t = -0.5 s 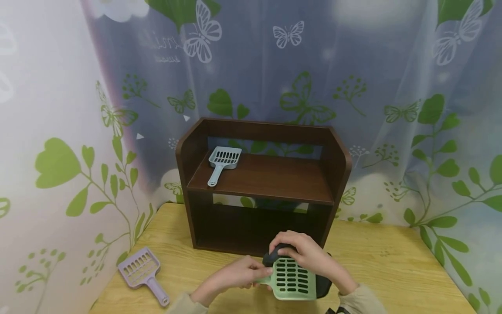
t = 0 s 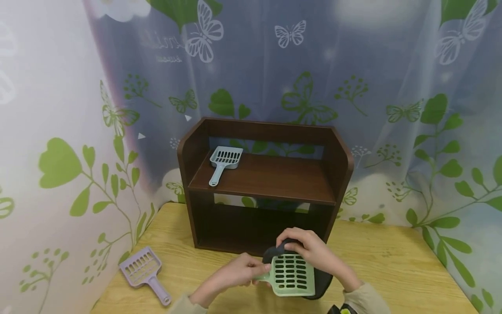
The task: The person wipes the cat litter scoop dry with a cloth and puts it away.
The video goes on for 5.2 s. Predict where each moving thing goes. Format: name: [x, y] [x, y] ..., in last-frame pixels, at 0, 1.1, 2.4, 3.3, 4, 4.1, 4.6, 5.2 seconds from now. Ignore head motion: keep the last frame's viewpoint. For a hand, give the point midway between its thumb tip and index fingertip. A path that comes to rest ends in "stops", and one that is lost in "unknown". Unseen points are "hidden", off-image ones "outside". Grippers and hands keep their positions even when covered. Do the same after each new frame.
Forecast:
green litter scoop: [288, 275] [278, 246] [277, 238] [274, 243] [264, 201] [262, 192] [262, 165] [264, 161]
dark gray cloth: [307, 267] [293, 270] [277, 279] [300, 265] [303, 270] stops
left hand: [268, 269] [264, 250] [267, 248] [260, 249] [251, 212] [250, 204] [252, 174] [263, 168]
right hand: [279, 242] [304, 226] [294, 241] [318, 226] [311, 231] stops

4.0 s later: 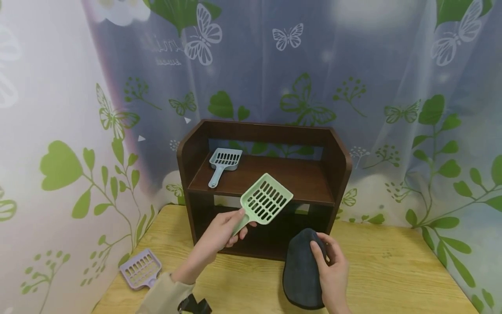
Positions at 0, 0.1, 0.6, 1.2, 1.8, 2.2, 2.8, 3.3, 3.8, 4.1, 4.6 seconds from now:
green litter scoop: [263, 202] [261, 193] [261, 166] [263, 163] [260, 165] [265, 164] stops
left hand: [250, 213] [249, 205] [251, 175] [263, 169] [264, 174] [262, 176] [258, 170] [234, 161] [188, 182] [163, 207] [149, 246]

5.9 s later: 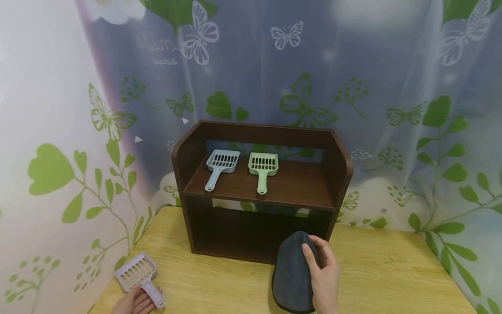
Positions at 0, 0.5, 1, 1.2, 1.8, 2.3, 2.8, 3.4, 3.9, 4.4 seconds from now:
lavender litter scoop: hidden hidden [170, 269] [183, 267] [217, 261] [239, 255] [253, 259] [255, 255] [262, 258] [252, 254]
dark gray cloth: [293, 273] [293, 274] [293, 274] [292, 274] [293, 275] [296, 262] [282, 248] [290, 246] [300, 243] [294, 274]
right hand: [303, 234] [301, 235] [300, 235] [300, 236] [297, 235] [295, 225] [266, 235] [256, 251] [274, 239] [281, 247]

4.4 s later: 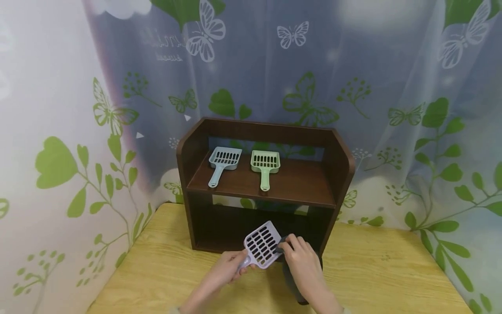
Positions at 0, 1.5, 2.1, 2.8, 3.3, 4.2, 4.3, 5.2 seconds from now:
lavender litter scoop: [261, 248] [269, 248] [270, 252] [266, 250] [272, 246] [279, 259] [277, 257] [280, 264]
dark gray cloth: [295, 270] [295, 244] [299, 248] [299, 274] [288, 276] [291, 273] [289, 274] [296, 278]
left hand: [253, 253] [261, 255] [261, 257] [253, 254] [259, 251] [263, 262] [261, 260] [261, 265]
right hand: [282, 244] [265, 249] [275, 261] [293, 241] [306, 238] [301, 229] stops

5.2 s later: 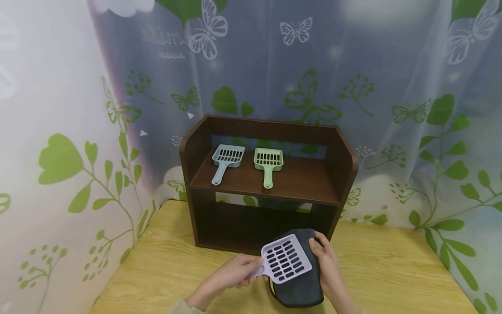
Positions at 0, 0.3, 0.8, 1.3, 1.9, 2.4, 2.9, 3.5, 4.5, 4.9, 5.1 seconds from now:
lavender litter scoop: [282, 261] [280, 268] [282, 278] [285, 281] [286, 274] [281, 257] [276, 245] [270, 233] [274, 244] [271, 244] [273, 237]
dark gray cloth: [299, 276] [306, 265] [308, 272] [298, 263] [296, 266] [296, 272] [293, 264] [270, 283] [289, 272] [300, 264] [306, 265]
left hand: [264, 263] [262, 269] [261, 273] [261, 275] [265, 268] [264, 258] [264, 255] [263, 245] [263, 257] [259, 255] [260, 248]
right hand: [305, 230] [300, 228] [283, 240] [267, 249] [290, 233] [302, 227] [309, 234] [285, 251] [307, 232] [315, 227] [321, 228]

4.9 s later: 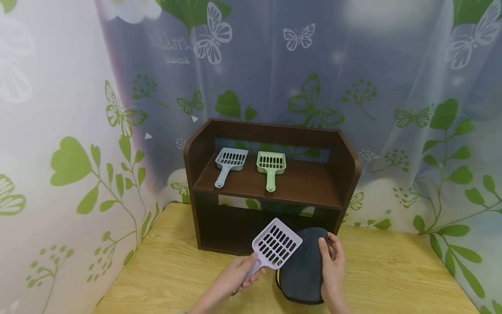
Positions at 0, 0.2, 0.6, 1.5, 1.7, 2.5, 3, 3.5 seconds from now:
lavender litter scoop: [274, 247] [275, 240] [288, 230] [312, 174] [313, 172] [316, 170] stops
dark gray cloth: [302, 268] [309, 268] [320, 275] [339, 284] [344, 285] [344, 289] [347, 292] [345, 300]
left hand: [261, 258] [263, 251] [272, 239] [307, 184] [312, 181] [317, 178] [315, 179] [305, 170]
right hand: [318, 230] [323, 231] [331, 236] [350, 244] [353, 246] [355, 252] [350, 255] [335, 288]

